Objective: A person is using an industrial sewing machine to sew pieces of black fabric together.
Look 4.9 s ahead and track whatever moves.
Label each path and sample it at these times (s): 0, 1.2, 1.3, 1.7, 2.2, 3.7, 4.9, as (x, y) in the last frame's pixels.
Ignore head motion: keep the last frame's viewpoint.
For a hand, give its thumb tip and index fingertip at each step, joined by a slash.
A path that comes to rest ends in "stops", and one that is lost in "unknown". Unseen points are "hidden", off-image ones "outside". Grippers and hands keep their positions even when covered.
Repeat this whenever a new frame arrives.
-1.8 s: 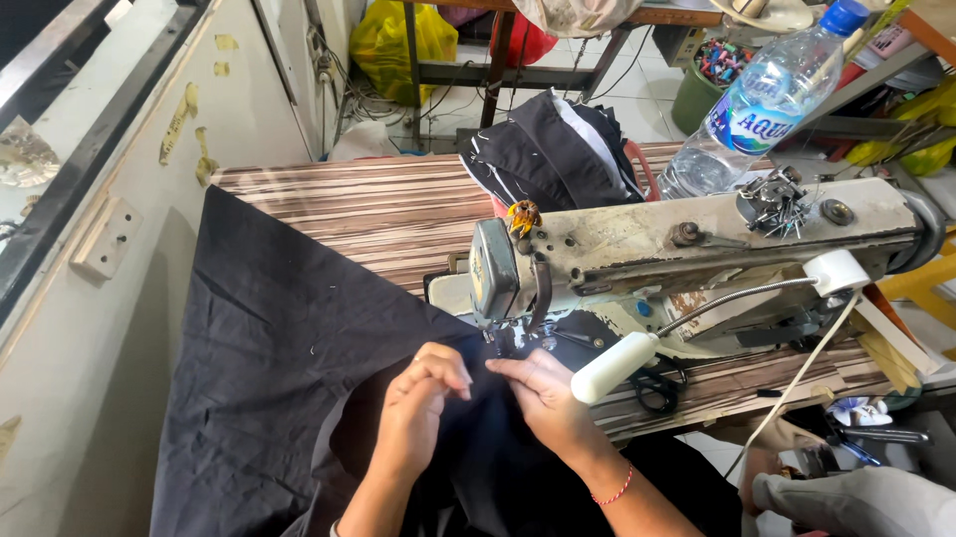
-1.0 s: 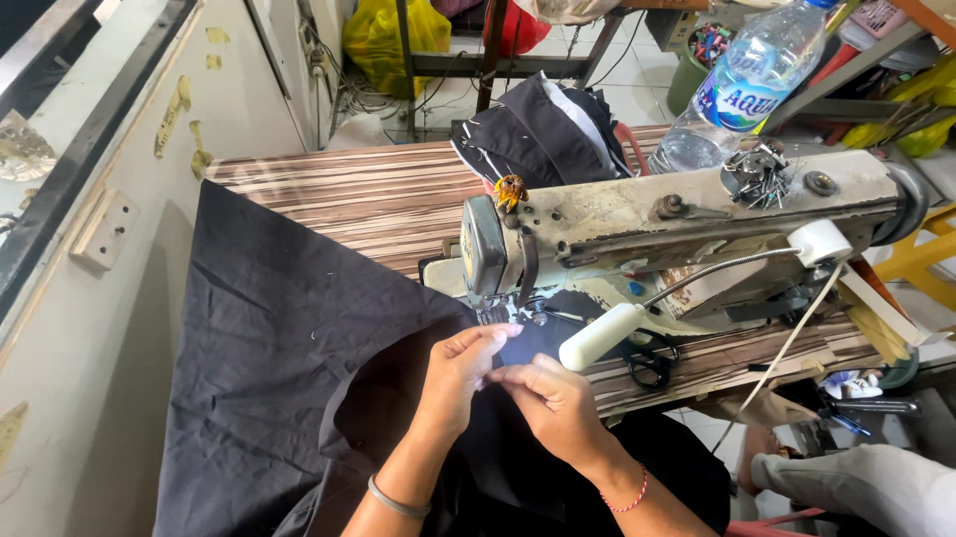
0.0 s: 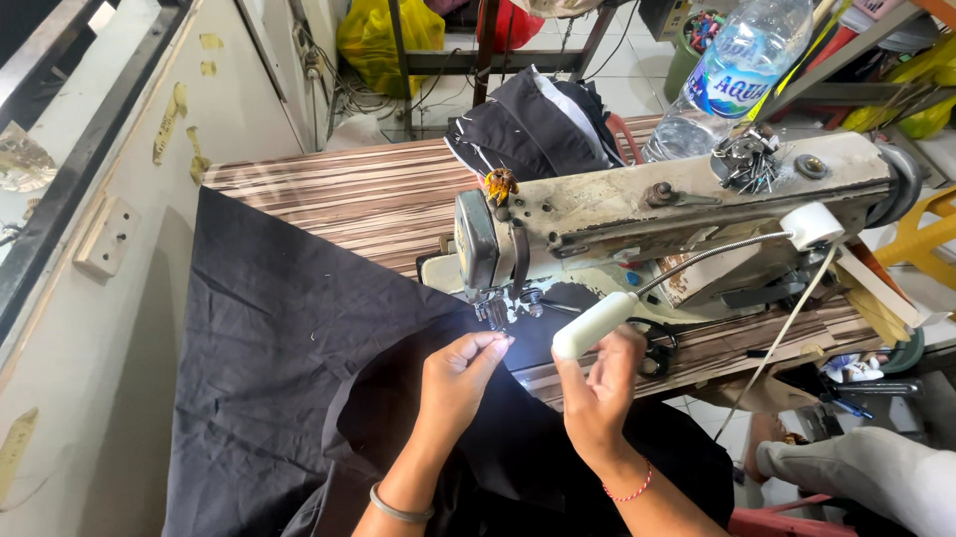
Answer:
thin sewing thread: (523, 340) (514, 344) (512, 347) (507, 345) (436, 333) (422, 344) (345, 379)
left hand: (503, 344)/(511, 341) (502, 352)/(511, 352) (499, 356)/(508, 353) (460, 356)/(473, 356) (288, 338)/(295, 342) (308, 353)/(317, 356) (123, 446)/(130, 449)
right hand: (560, 352)/(584, 342) (559, 351)/(556, 280) (546, 316)/(537, 296) (600, 324)/(600, 318) (533, 322)/(531, 323) (547, 309)/(552, 313) (517, 336)/(519, 330)

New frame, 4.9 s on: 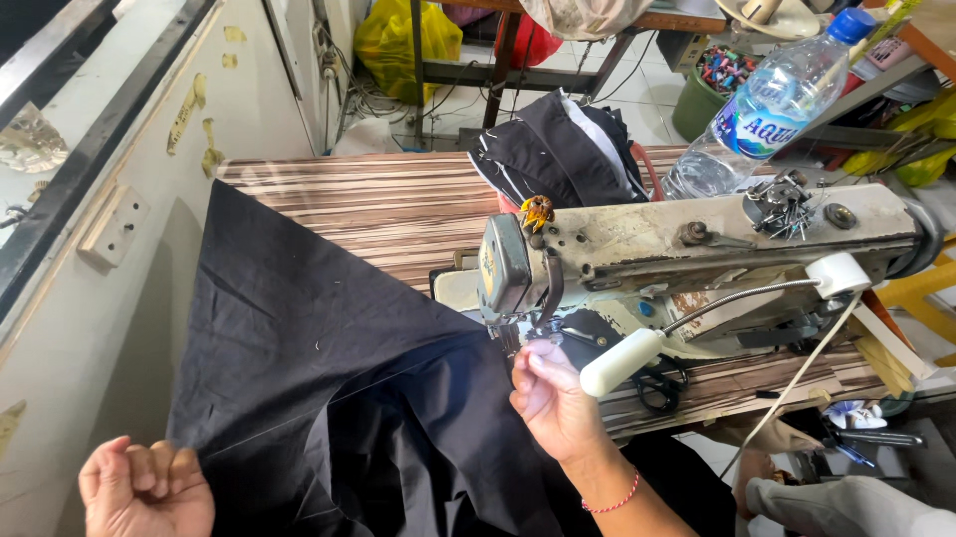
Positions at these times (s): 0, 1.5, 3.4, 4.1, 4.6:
thin sewing thread: (351, 394) (347, 398) (339, 431) (515, 372) (498, 361)
left hand: (112, 450)/(120, 455) (94, 465)/(110, 468) (83, 498)/(92, 493) (493, 381)/(517, 374) (466, 373)/(470, 379)
right hand: (529, 361)/(531, 355) (563, 334)/(563, 338) (488, 407)/(469, 354) (532, 413)/(514, 385) (528, 338)/(540, 336)

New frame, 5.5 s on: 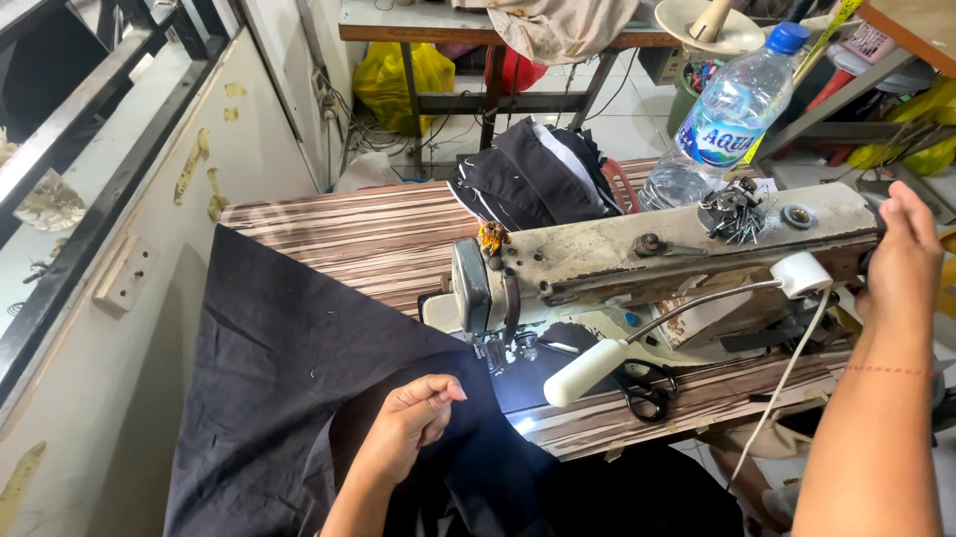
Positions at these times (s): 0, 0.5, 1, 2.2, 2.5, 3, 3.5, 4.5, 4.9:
large black fabric piece: (338, 406) (338, 406) (338, 406) (338, 406) (338, 406) (338, 406) (338, 406) (320, 433) (326, 427)
thin sewing thread: (472, 382) hidden hidden (477, 380) (454, 389) (424, 395) (407, 389) hidden hidden
right hand: (911, 201)/(909, 188) (890, 255)/(899, 241) (903, 214)/(900, 192) (906, 243)/(918, 219) (706, 417)/(675, 430) (539, 398)/(522, 368) (556, 382)/(560, 366) outside (661, 419)/(655, 412)

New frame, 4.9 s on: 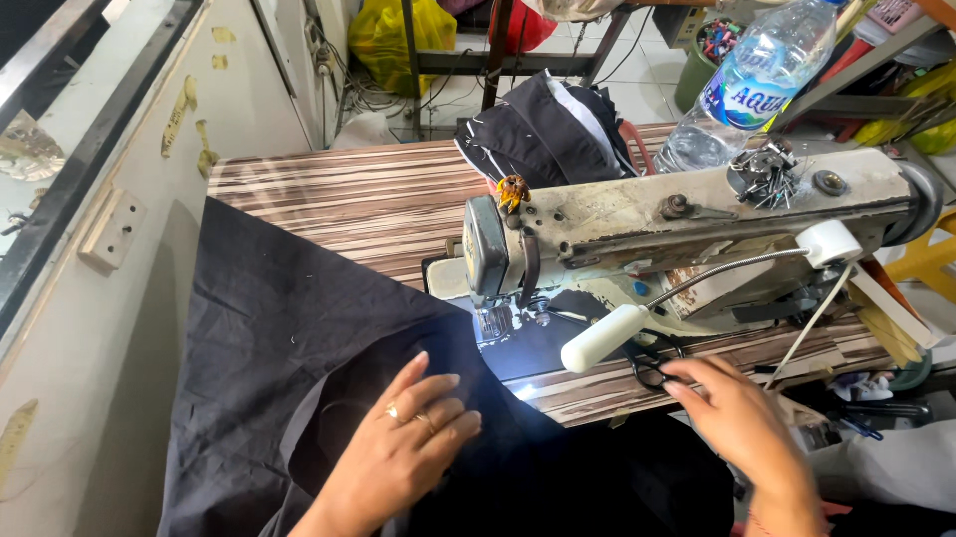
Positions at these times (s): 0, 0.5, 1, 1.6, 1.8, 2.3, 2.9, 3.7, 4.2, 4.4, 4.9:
metal tweezers: (568, 313) (568, 313) (568, 313) (568, 313) (568, 313) (576, 307) (522, 354) (497, 345) (502, 340) (551, 307) (563, 305)
left hand: (474, 429)/(477, 423) (481, 411)/(510, 385) (442, 316)/(440, 313) (487, 382)/(490, 378) (485, 385)/(487, 392) (454, 358)/(450, 364) (462, 349)/(462, 347) (471, 353)/(467, 353) (470, 351)/(468, 351) (464, 340)/(463, 340) (484, 338)/(484, 335)
right hand: (670, 388)/(663, 381) (490, 418)/(478, 419) (521, 314)/(530, 329) (545, 399)/(535, 409) (626, 410)/(611, 422) (581, 316)/(577, 298) (545, 364)/(537, 375) (500, 359)/(514, 363) (521, 343)/(534, 349) (548, 311)/(560, 319) (518, 326)/(513, 315)

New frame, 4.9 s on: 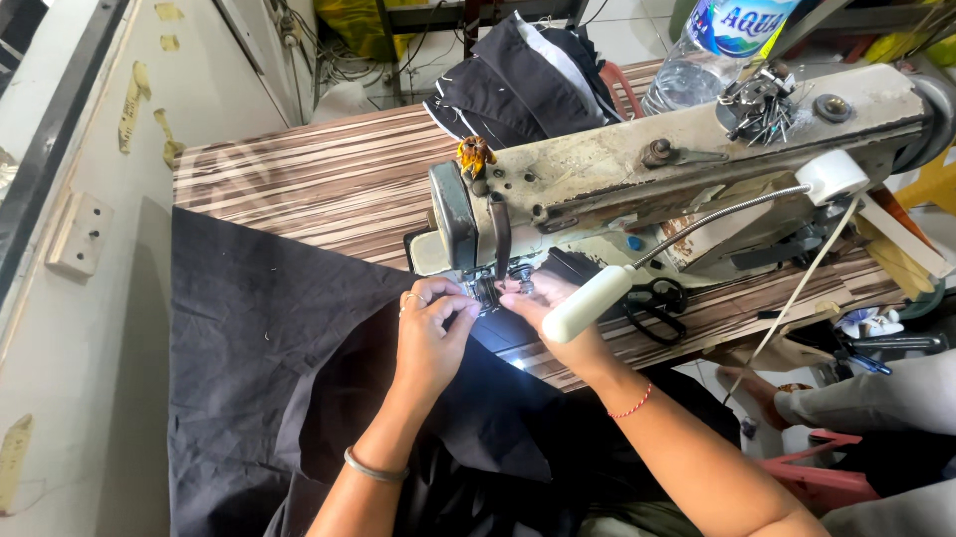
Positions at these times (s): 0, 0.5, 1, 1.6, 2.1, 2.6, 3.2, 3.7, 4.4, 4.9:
left hand: (475, 309)/(475, 307) (477, 310)/(477, 308) (458, 298)/(459, 294) (465, 293)/(460, 289) stops
right hand: (510, 294)/(504, 283) (482, 302)/(482, 297) (533, 267)/(537, 274) (570, 255)/(571, 255) (572, 255)/(574, 256) (572, 255)/(575, 256) (573, 253)/(575, 256) (574, 255)/(574, 254) (574, 255)/(576, 256) (564, 253)/(572, 252)

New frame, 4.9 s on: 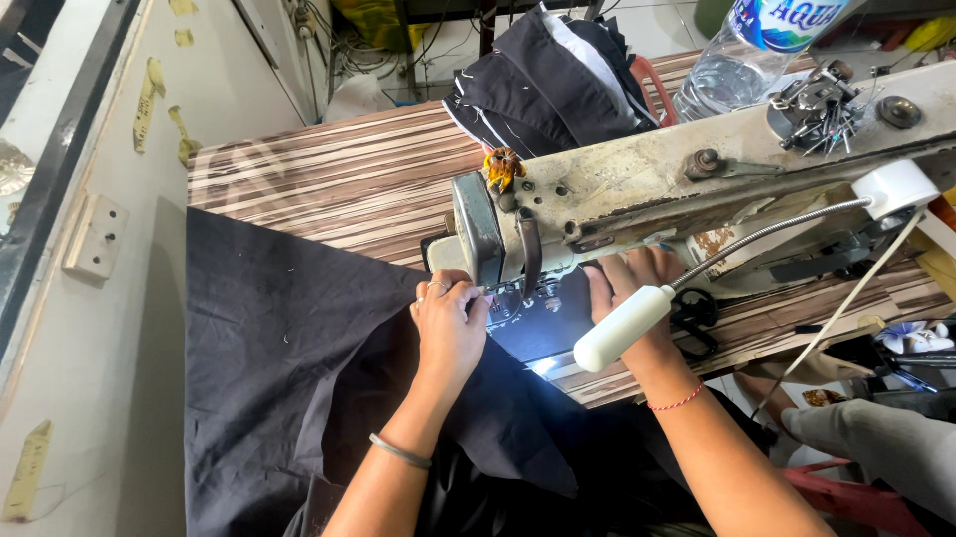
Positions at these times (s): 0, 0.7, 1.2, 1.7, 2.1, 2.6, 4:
left hand: (485, 305)/(481, 303) (488, 301)/(482, 299) (486, 297)/(483, 293) (484, 299)/(480, 293) (469, 312)/(471, 298) (471, 347)/(494, 303) (485, 318)/(500, 305)
right hand: (588, 266)/(595, 265) (502, 291)/(518, 303) (503, 292)/(514, 300) (542, 284)/(548, 295) (586, 268)/(590, 278) (558, 332)/(603, 349) (539, 321)/(576, 344)

